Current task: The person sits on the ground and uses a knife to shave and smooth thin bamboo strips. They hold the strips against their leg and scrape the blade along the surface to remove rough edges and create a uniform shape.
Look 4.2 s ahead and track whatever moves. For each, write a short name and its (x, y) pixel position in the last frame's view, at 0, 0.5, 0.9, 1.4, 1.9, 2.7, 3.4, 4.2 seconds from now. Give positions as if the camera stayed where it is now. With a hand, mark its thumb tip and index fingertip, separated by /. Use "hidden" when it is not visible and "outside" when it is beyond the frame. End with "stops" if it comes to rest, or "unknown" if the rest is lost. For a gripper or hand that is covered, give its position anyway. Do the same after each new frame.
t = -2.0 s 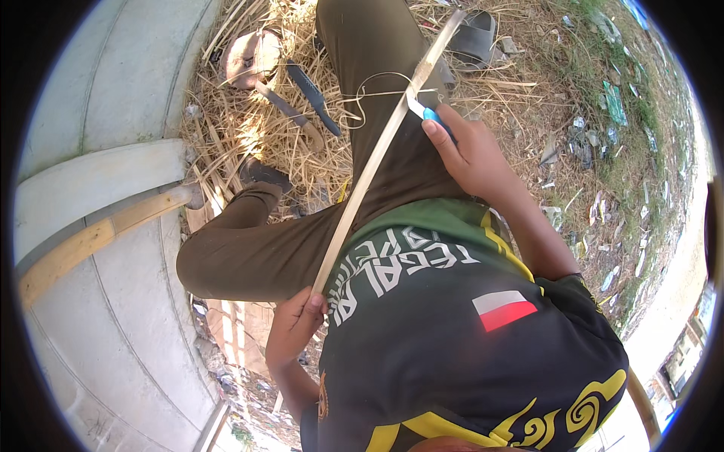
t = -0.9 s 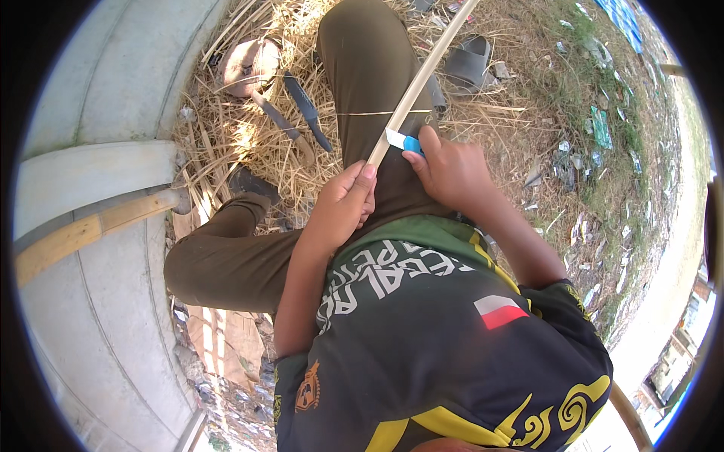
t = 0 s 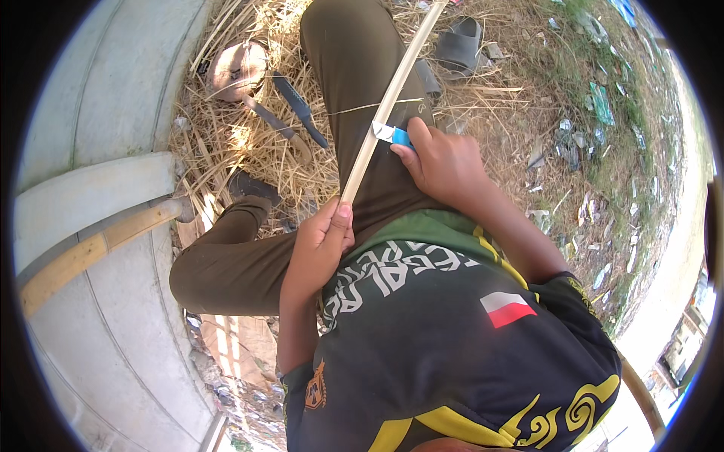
long bamboo strip: (369, 149) (361, 159) (354, 183) (337, 215) (368, 113) (354, 172) (378, 130) (367, 152)
blue utility knife: (400, 138) (404, 130) (407, 121) (404, 124) (410, 114) (408, 115) (403, 127) (401, 129)
left hand: (347, 204)/(350, 228) (333, 232)/(334, 258) (317, 282)/(319, 305) (302, 307)/(305, 326) (360, 136)/(362, 166) (326, 243)/(324, 257) (374, 143)/(376, 167) (351, 201)/(354, 220)
right hand: (393, 149)/(421, 144) (396, 140)/(422, 139) (399, 131)/(423, 132) (399, 131)/(423, 134) (405, 125)/(423, 126) (400, 126)/(425, 130) (398, 138)/(424, 135) (393, 140)/(419, 136)

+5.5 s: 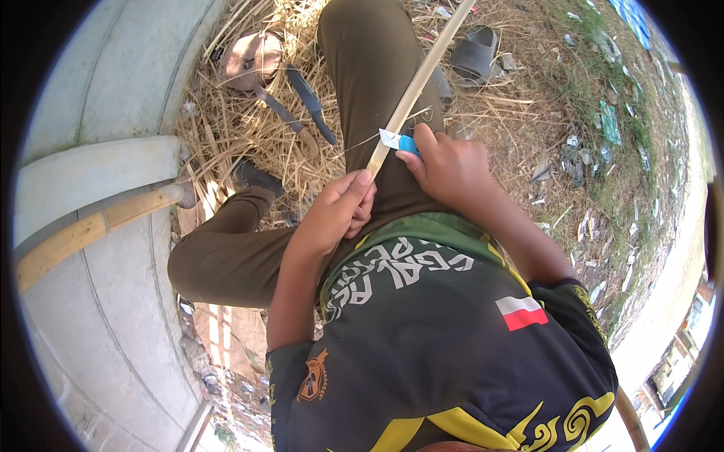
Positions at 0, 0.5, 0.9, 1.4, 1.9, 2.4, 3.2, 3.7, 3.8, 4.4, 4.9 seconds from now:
long bamboo strip: (382, 147) (381, 154) (374, 164) (361, 162) (383, 139) (368, 171) (351, 188) (394, 147) (388, 157) (383, 163) (393, 134)
blue utility knife: (407, 145) (411, 139) (414, 137) (413, 129) (409, 134) (415, 130) (429, 119) (423, 128) stops
left hand: (366, 174)/(364, 200) (352, 203)/(350, 230) (332, 248)/(330, 274) (313, 195)/(311, 197) (370, 146)/(373, 175) (329, 234)/(331, 257) (326, 221)/(324, 248) (385, 174)/(378, 185) (357, 194)/(354, 198) (318, 283)/(316, 277) (367, 191)/(368, 190)
right hand: (400, 154)/(429, 150) (402, 151)/(430, 149) (405, 146)/(431, 146) (408, 140)/(428, 137) (406, 148)/(430, 144) (408, 140)/(432, 141) (425, 130)/(435, 131) (415, 136)/(435, 137) stops

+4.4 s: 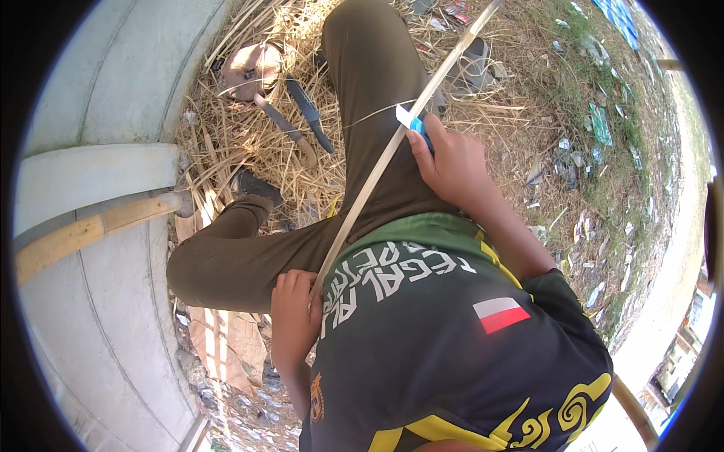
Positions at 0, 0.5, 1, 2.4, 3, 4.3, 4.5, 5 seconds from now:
long bamboo strip: (381, 166) (391, 136) (392, 137) (390, 135) (374, 160) (361, 170) (375, 152) (369, 173)
blue utility knife: (417, 128) (417, 125) (414, 132) (398, 153) (405, 134) (402, 136) (401, 134) (410, 128)
left hand: (318, 285)/(316, 279) (366, 191)/(367, 191) (365, 190)/(370, 202) (368, 187)/(368, 204) (342, 220)/(345, 233) (329, 232)/(313, 231) (376, 164)/(363, 170) (352, 206)/(350, 218)
right hand: (410, 136)/(431, 139) (409, 136)/(431, 139) (406, 140)/(431, 144) (393, 161)/(423, 155) (400, 144)/(425, 146) (397, 146)/(424, 148) (397, 144)/(423, 147) (401, 141)/(425, 145)

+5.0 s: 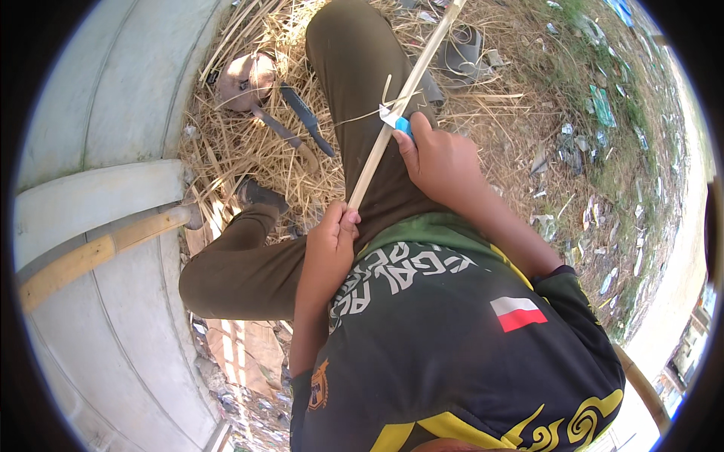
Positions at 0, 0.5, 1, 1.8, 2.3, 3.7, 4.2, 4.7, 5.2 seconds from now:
long bamboo strip: (365, 177) (353, 188) (355, 194) (332, 221) (277, 181) (212, 205) (212, 208) (283, 172) (296, 182)
blue utility knife: (403, 128) (392, 137) (392, 144) (397, 131) (389, 70) (331, 167) stops
black machete: (307, 120) (307, 120) (307, 120) (307, 120) (307, 120) (309, 114) (274, 54) outside (397, 62)
left hand: (351, 211)/(351, 223) (341, 219)/(343, 232) (345, 218)/(346, 229) (312, 271)/(315, 277) (264, 240)/(279, 255) (219, 235)/(232, 247) (219, 230)/(232, 244) (278, 189)/(282, 215) (290, 199)/(291, 223)
right hand: (394, 143)/(419, 144) (389, 146)/(415, 147) (388, 152)/(416, 152) (396, 136)/(419, 140) (385, 66)/(387, 86) (316, 140)/(323, 135) (266, 71)/(268, 78) (460, 24)/(466, 44) (438, 120)/(454, 131)

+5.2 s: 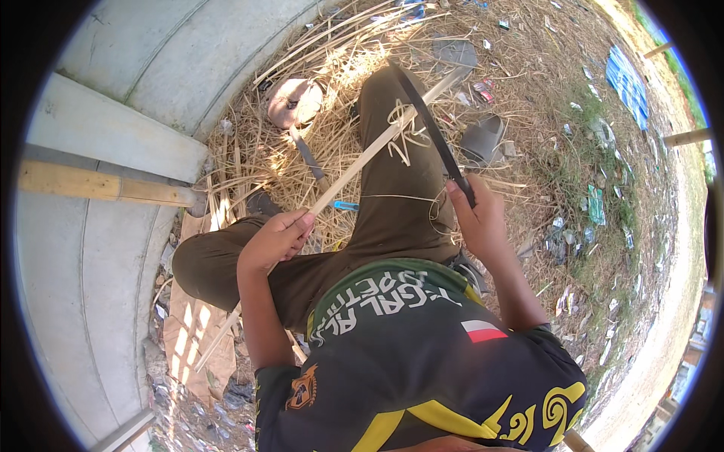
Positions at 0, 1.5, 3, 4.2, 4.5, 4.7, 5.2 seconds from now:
long bamboo strip: (322, 202) (320, 207) (287, 217) (247, 188) (256, 179) (264, 179) (273, 189)
blue utility knife: (345, 206) (345, 206) (345, 206) (345, 206) (334, 209) (336, 209) (310, 91)
black machete: (434, 132) (437, 125) (495, 8) (266, 192) stops
left hand: (312, 215)/(305, 236) (313, 218)/(310, 234) (275, 247)/(282, 270) (244, 253)/(258, 274) (252, 248)/(263, 269) (259, 242)/(268, 263) (271, 243)/(280, 260)
right hand: (454, 186)/(463, 198) (456, 179)/(467, 189) (485, 22)/(495, 47) (357, 211)/(361, 201) (356, 215)/(354, 209) (357, 214)/(355, 208) (305, 76)/(305, 84)

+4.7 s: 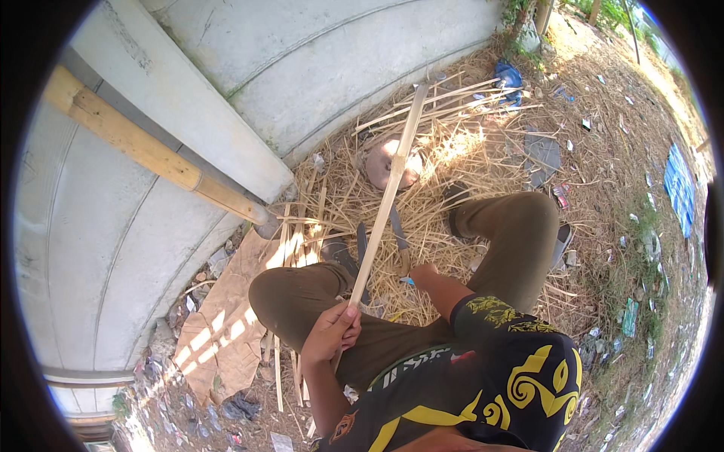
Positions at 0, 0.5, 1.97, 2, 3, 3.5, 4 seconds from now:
long bamboo strip: (372, 249) (380, 261) (383, 268) (382, 268) (380, 264) (392, 267) (375, 272)
blue utility knife: (409, 281) (437, 179) (419, 197) (419, 198) (403, 200) (451, 155) (409, 189)
left hand: (352, 306)/(353, 325) (363, 310)/(365, 326) (388, 213)/(392, 230) (390, 214)/(393, 232) (383, 224)/(390, 245) (405, 234)/(405, 254) (381, 219)/(387, 233)
right hand: (421, 288)/(421, 281) (423, 152)/(421, 159) (408, 194)/(418, 193) (409, 195)/(419, 194) (411, 195)/(416, 196) (448, 153)/(451, 156) (410, 185)/(413, 182)

